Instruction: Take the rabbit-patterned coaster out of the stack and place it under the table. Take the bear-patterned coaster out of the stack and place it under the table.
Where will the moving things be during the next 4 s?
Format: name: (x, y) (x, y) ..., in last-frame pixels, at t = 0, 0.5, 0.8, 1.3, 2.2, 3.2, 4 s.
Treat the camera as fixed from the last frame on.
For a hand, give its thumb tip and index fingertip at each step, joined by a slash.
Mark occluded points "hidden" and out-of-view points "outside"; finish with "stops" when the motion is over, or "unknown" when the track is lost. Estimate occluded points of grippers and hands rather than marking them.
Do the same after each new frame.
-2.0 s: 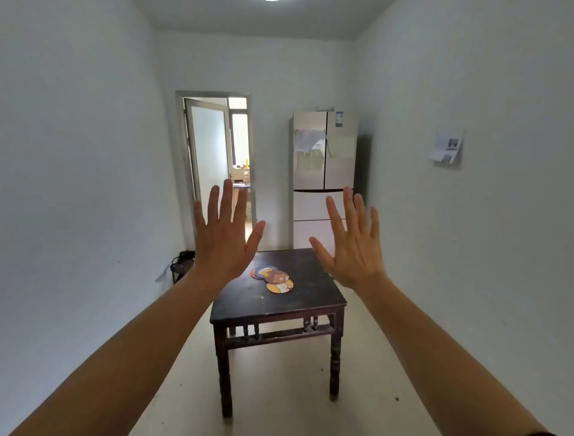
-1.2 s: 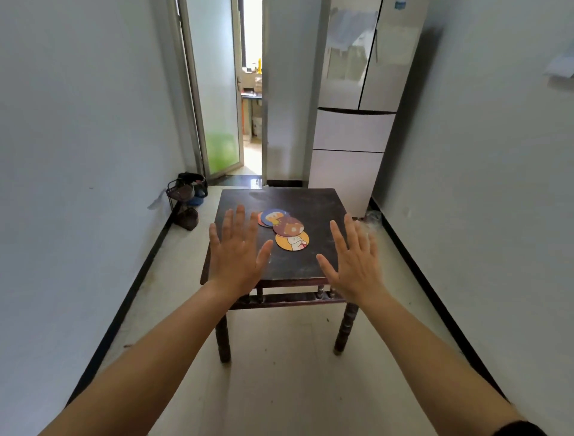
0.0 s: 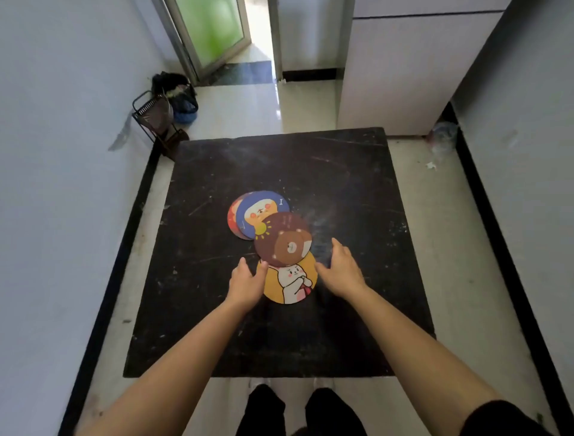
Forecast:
yellow rabbit coaster: (289, 277) (284, 284) (283, 304) (277, 337) (278, 329) stops
left hand: (266, 261)/(240, 257) (261, 282)/(263, 278) (256, 292)/(256, 302) (246, 333)/(246, 325) (233, 248)/(223, 223) (538, 59)/outside outside
right hand: (314, 262)/(335, 238) (308, 275)/(307, 276) (308, 286)/(309, 298) (303, 339)/(310, 338) (318, 263)/(337, 240) outside outside

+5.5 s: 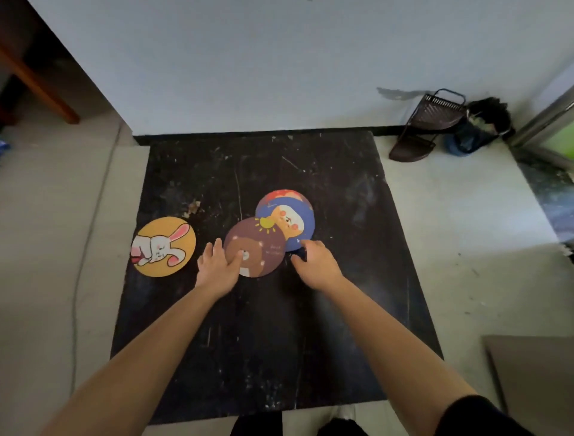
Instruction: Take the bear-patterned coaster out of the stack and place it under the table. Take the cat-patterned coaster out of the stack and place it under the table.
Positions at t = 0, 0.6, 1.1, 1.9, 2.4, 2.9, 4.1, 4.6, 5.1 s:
brown coaster with bear and sun: (255, 247) (256, 257) (278, 338) (269, 358) stops
left hand: (241, 250)/(216, 238) (241, 271)/(240, 271) (252, 335)/(249, 344) (238, 366)/(231, 364) (225, 293)/(209, 278) outside outside (439, 39)/(396, 22) (368, 152)/(337, 165)
right hand: (294, 255)/(302, 242) (275, 273)/(275, 271) (309, 356)/(307, 358) (302, 369)/(310, 355) (326, 300)/(343, 277) outside outside (448, 10)/outside (356, 101)/(328, 77)

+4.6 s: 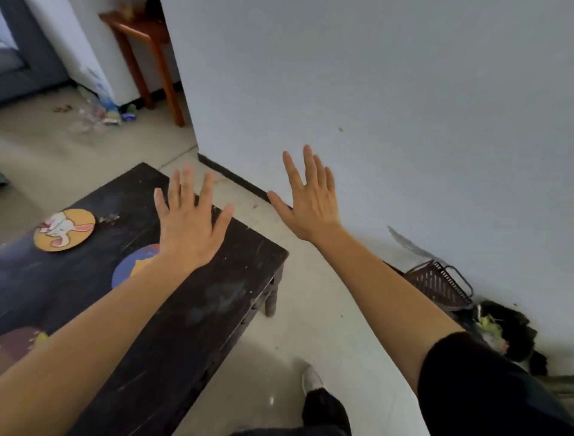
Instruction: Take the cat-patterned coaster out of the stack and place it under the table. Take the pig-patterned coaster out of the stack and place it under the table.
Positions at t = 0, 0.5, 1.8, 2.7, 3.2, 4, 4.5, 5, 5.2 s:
blue cat coaster: (136, 268) (136, 268) (161, 297) (189, 335) stops
left hand: (227, 204)/(207, 174) (170, 256)/(138, 250) (144, 322)/(136, 322) (168, 358)/(160, 364) (81, 210)/(37, 196) (224, 129)/(195, 120) (183, 148)/(152, 154) (139, 200)/(109, 227) (148, 239)/(142, 275)
right hand: (272, 189)/(289, 153) (211, 215)/(210, 186) (177, 278)/(179, 278) (216, 314)/(217, 314) (146, 168)/(148, 139) (244, 105)/(239, 81) (184, 124)/(167, 102) (128, 186)/(95, 177) (124, 219)/(86, 218)

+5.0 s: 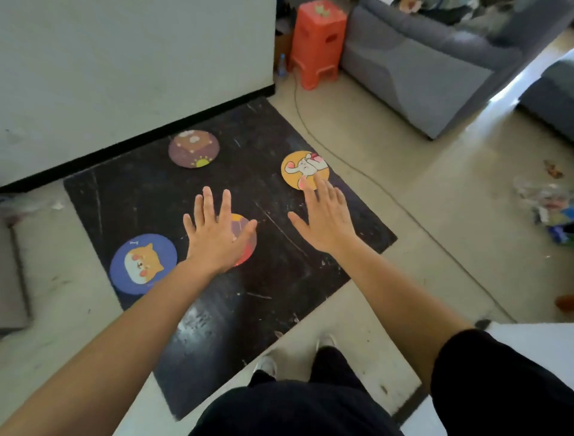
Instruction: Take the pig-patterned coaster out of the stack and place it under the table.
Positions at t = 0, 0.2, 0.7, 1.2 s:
mauve coaster with pig and balloon: (235, 239) (235, 239) (230, 241) (269, 263)
left hand: (252, 221)/(224, 192) (228, 230)/(196, 224) (217, 252)/(210, 255) (249, 279)/(242, 278)
right hand: (290, 212)/(306, 181) (267, 210)/(273, 178) (250, 230)/(251, 214) (290, 244)/(288, 243)

